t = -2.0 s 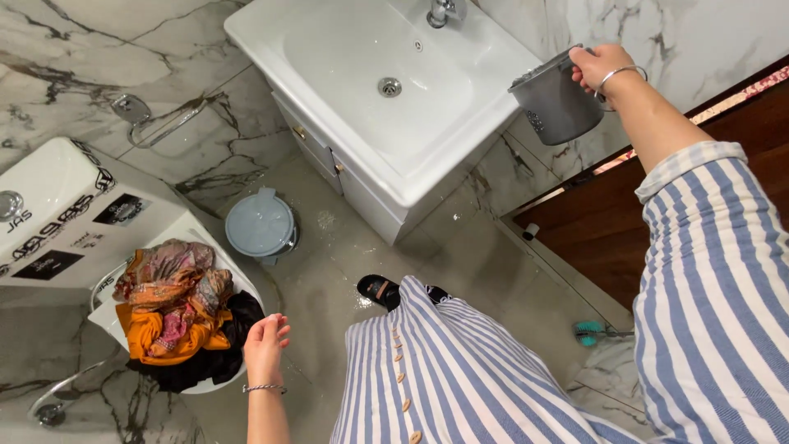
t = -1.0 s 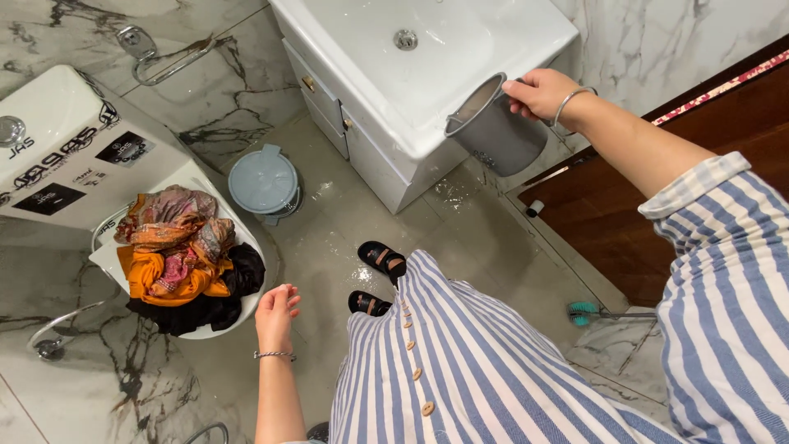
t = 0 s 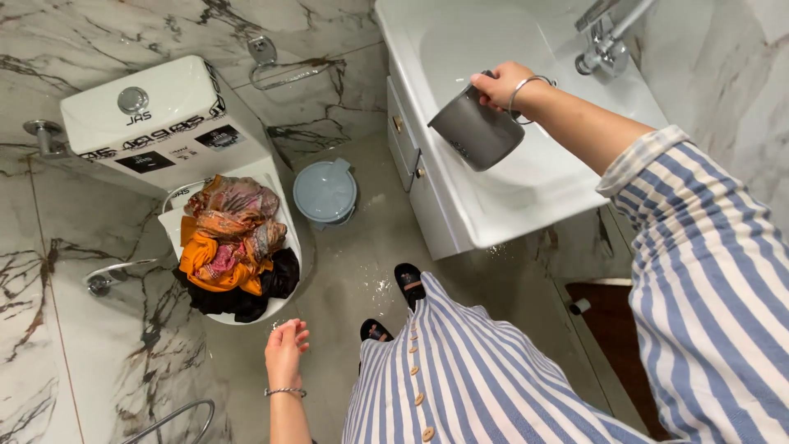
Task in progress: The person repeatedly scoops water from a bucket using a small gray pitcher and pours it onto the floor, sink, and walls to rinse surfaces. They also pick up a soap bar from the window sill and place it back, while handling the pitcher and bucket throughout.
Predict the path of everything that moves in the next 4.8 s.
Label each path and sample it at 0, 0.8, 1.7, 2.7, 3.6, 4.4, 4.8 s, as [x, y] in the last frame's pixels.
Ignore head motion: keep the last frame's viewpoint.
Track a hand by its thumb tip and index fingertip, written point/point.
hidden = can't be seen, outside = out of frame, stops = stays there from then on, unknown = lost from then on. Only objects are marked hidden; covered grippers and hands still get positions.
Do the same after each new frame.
small gray plastic pitcher: [476, 127] [484, 49] [418, 102] outside outside outside [470, 335]
left hand: [289, 323]/[297, 322] [297, 320]/[303, 319] [300, 379]/[306, 375] outside outside outside [443, 351]/[440, 367]
right hand: [470, 79]/[484, 98] [495, 6]/[510, 16] [486, 57]/[476, 90] outside outside [374, 439]/[375, 439] [516, 280]/[512, 298]

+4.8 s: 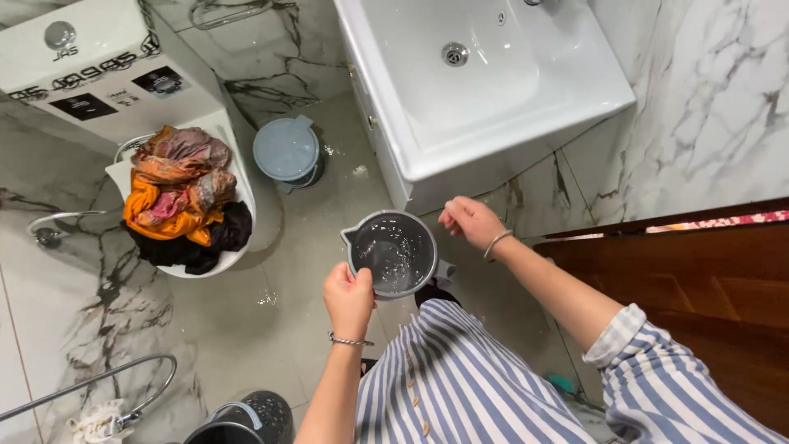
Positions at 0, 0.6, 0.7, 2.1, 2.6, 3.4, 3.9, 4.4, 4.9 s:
small gray plastic pitcher: [391, 254] [428, 61] [428, 49] [595, 64] outside outside outside [533, 80] [477, 73]
left hand: [363, 270]/[358, 284] [396, 62]/[389, 70] [393, 51]/[387, 61] [483, 81]/[480, 96] outside outside outside/[483, 5] [422, 132]/[419, 128] [410, 145]/[400, 123]
right hand: [447, 205]/[445, 224] [435, 122]/[432, 118] [442, 132]/[431, 115] [619, 32]/[619, 51] outside outside outside [548, 50]/[561, 61] [481, 67]/[493, 59]

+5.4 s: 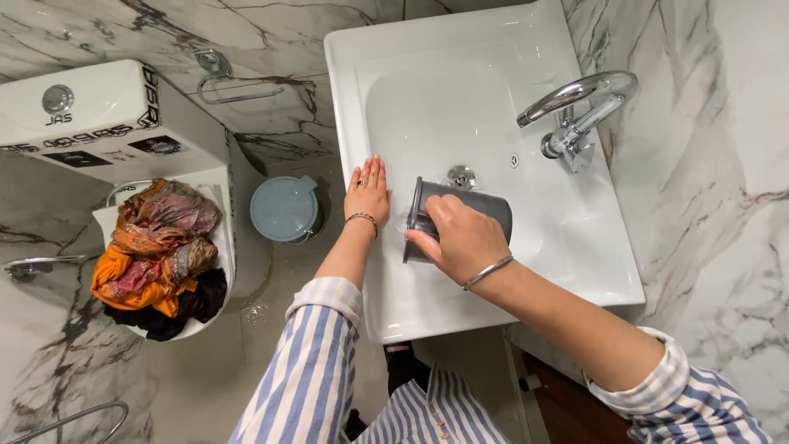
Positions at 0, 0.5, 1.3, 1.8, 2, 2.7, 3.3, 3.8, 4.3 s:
small gray plastic pitcher: [456, 222] [436, 145] [404, 187] outside outside outside outside outside outside
left hand: [389, 191]/[380, 161] [398, 217]/[394, 205] [303, 396]/[309, 384] outside outside outside outside outside outside
right hand: [411, 236]/[435, 218] [406, 141]/[428, 131] [397, 166]/[423, 161] outside outside outside outside outside outside

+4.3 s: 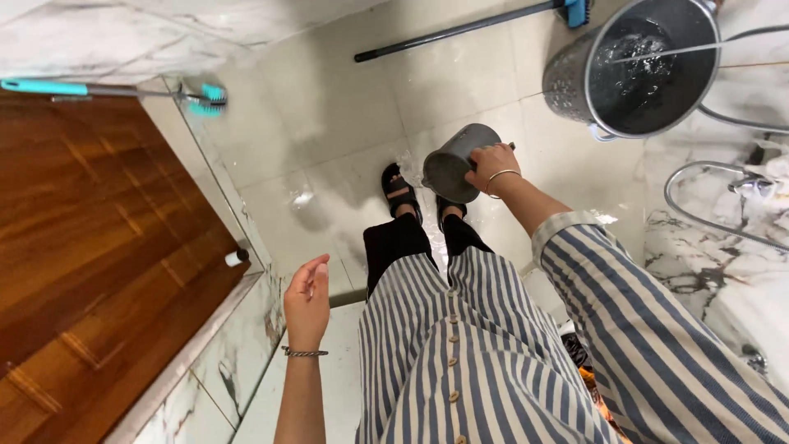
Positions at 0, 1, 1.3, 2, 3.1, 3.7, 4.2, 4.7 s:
small gray plastic pitcher: [460, 164] [542, 161] [592, 131] [638, 81] [709, 184] outside outside outside
left hand: [323, 266]/[326, 258] [326, 245]/[329, 236] [358, 208]/[359, 203] [444, 190]/[442, 187] [515, 87]/[503, 87] [702, 169]/[681, 158] [711, 195]/[689, 179] [725, 192]/[702, 180]
right hand: [468, 174]/[476, 168] [535, 179]/[539, 175] [608, 144]/[617, 151] [606, 91]/[626, 94] [721, 211]/[704, 211] outside outside outside

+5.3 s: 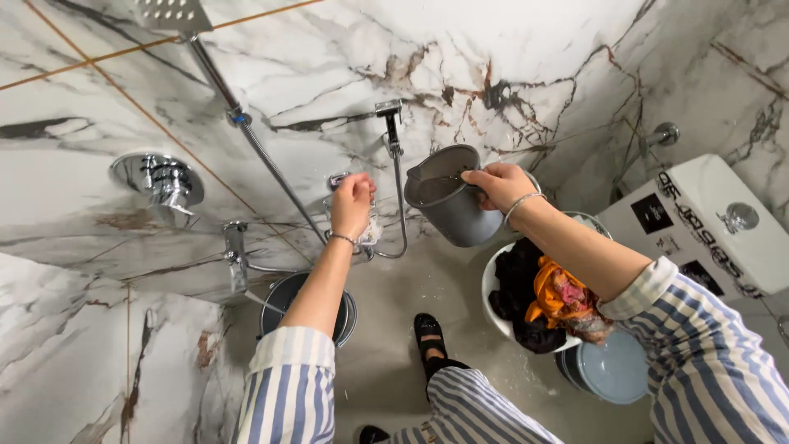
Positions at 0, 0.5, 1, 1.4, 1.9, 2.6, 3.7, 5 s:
small gray plastic pitcher: [451, 195] [447, 92] [470, 112] [465, 120] [461, 118] [563, 33] [493, 213] [313, 318]
left hand: [366, 180]/[367, 176] [379, 111]/[389, 123] [393, 107]/[391, 91] [415, 120]/[400, 106] [401, 119]/[395, 109] [394, 161]/[393, 160] [340, 329]/[345, 330] [256, 424]/[264, 424]
right hand: [467, 172]/[474, 185] [466, 73]/[486, 88] [492, 86]/[507, 100] [480, 92]/[488, 110] [483, 105]/[487, 120] [588, 3]/[588, 24] [515, 202]/[514, 214] [313, 333]/[326, 320]

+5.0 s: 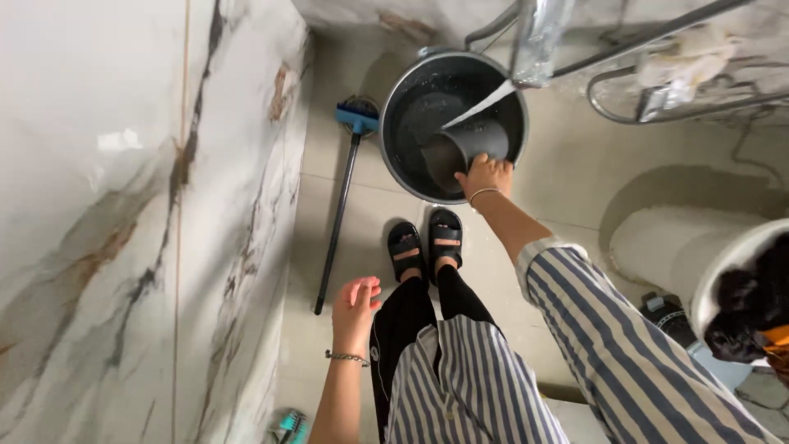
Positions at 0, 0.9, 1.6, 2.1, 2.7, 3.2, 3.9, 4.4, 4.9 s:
small gray plastic pitcher: [466, 150] [454, 156] outside outside outside outside outside outside outside
left hand: [367, 281]/[373, 281] [387, 383]/[397, 371] outside outside outside outside outside outside outside
right hand: [456, 174]/[483, 166] [477, 161]/[488, 160] outside outside outside outside outside outside outside

